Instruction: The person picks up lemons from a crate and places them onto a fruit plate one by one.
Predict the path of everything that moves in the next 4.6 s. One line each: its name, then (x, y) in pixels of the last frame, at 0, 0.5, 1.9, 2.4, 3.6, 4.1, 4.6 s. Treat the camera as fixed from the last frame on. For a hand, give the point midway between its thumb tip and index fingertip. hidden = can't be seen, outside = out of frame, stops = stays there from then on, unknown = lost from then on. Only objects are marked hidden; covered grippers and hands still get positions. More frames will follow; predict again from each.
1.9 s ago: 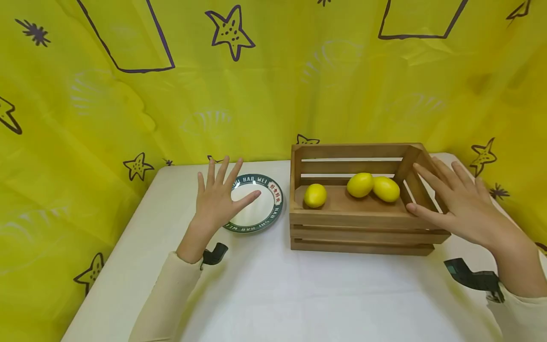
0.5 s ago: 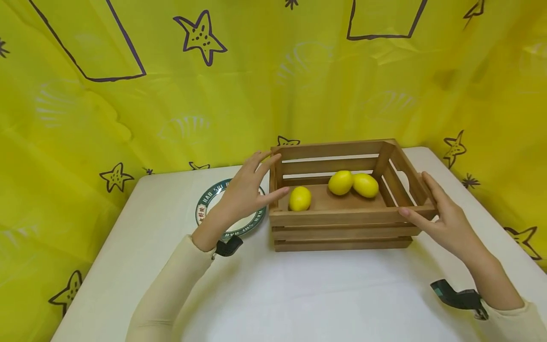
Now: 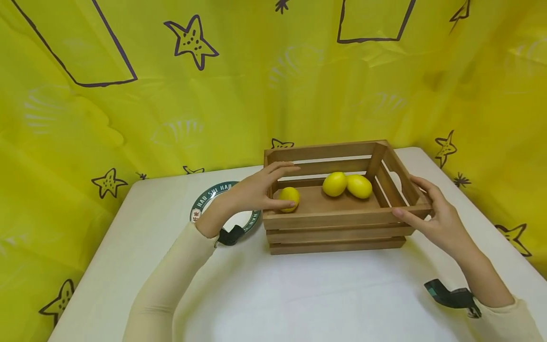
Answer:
yellow lemon: (289, 199) (289, 199) (294, 203) (293, 205) (298, 205) (306, 204) (311, 195)
left hand: (301, 188) (309, 192) (300, 208) (298, 210) (303, 212) (314, 210) (321, 201)

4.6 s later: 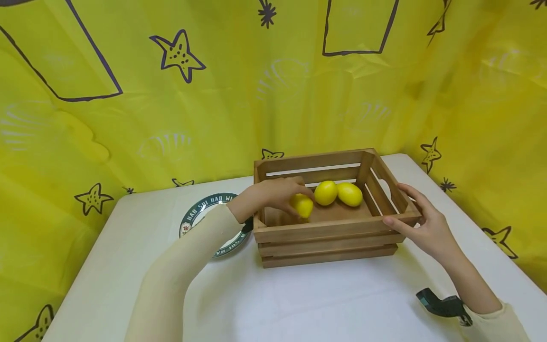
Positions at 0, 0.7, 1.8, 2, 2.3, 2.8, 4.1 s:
yellow lemon: (302, 204) (300, 188) (244, 177) (230, 176) (222, 182) (220, 197) (216, 208)
left hand: (312, 210) (312, 192) (253, 178) (241, 177) (232, 182) (229, 195) (224, 203)

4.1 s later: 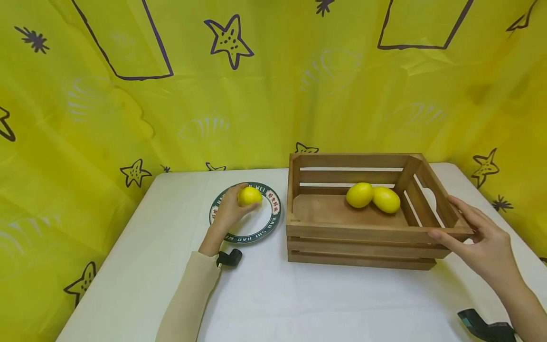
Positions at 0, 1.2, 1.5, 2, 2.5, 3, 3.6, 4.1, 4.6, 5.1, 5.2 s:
yellow lemon: (250, 198) (266, 199) stops
left hand: (256, 194) (255, 178) (265, 171) (297, 159) (328, 156) (350, 167) (360, 188) (362, 198) (365, 193) (385, 178) (389, 179)

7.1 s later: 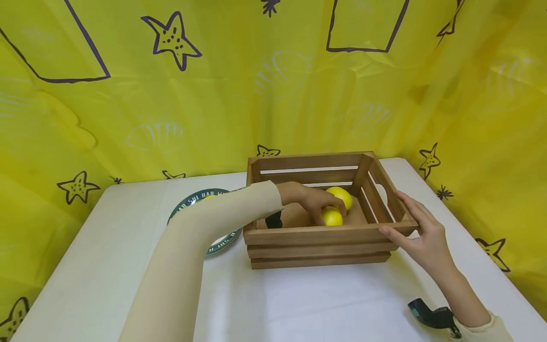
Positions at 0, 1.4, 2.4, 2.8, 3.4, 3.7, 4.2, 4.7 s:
yellow lemon: (332, 218) (325, 217) (319, 168) (288, 163) (238, 161) (201, 175) (172, 202) (178, 216)
left hand: (338, 223) (339, 223) (338, 172) (311, 163) (269, 154) (237, 165) (211, 190) (207, 207)

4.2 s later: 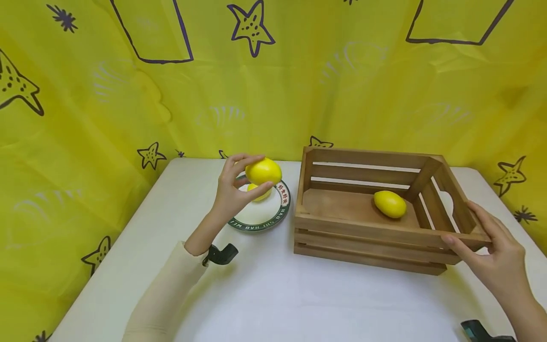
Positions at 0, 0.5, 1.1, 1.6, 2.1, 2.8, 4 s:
yellow lemon: (263, 173) (256, 189) (251, 200) (251, 200) (255, 206) stops
left hand: (271, 173) (262, 189) (256, 198) (256, 197) (258, 196) (269, 181) (362, 133)

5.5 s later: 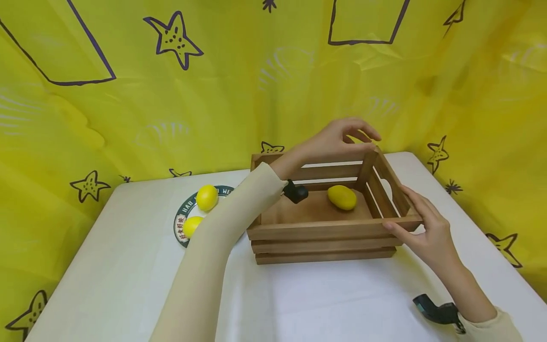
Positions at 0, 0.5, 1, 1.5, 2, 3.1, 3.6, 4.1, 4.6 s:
yellow lemon: (342, 198) (342, 198) (342, 198) (343, 199) (336, 202) (344, 198) (349, 186) (357, 163) (354, 146)
left hand: (381, 146) (374, 169) (363, 191) (351, 205) (349, 208) (358, 202) (363, 190) (372, 165) (367, 148)

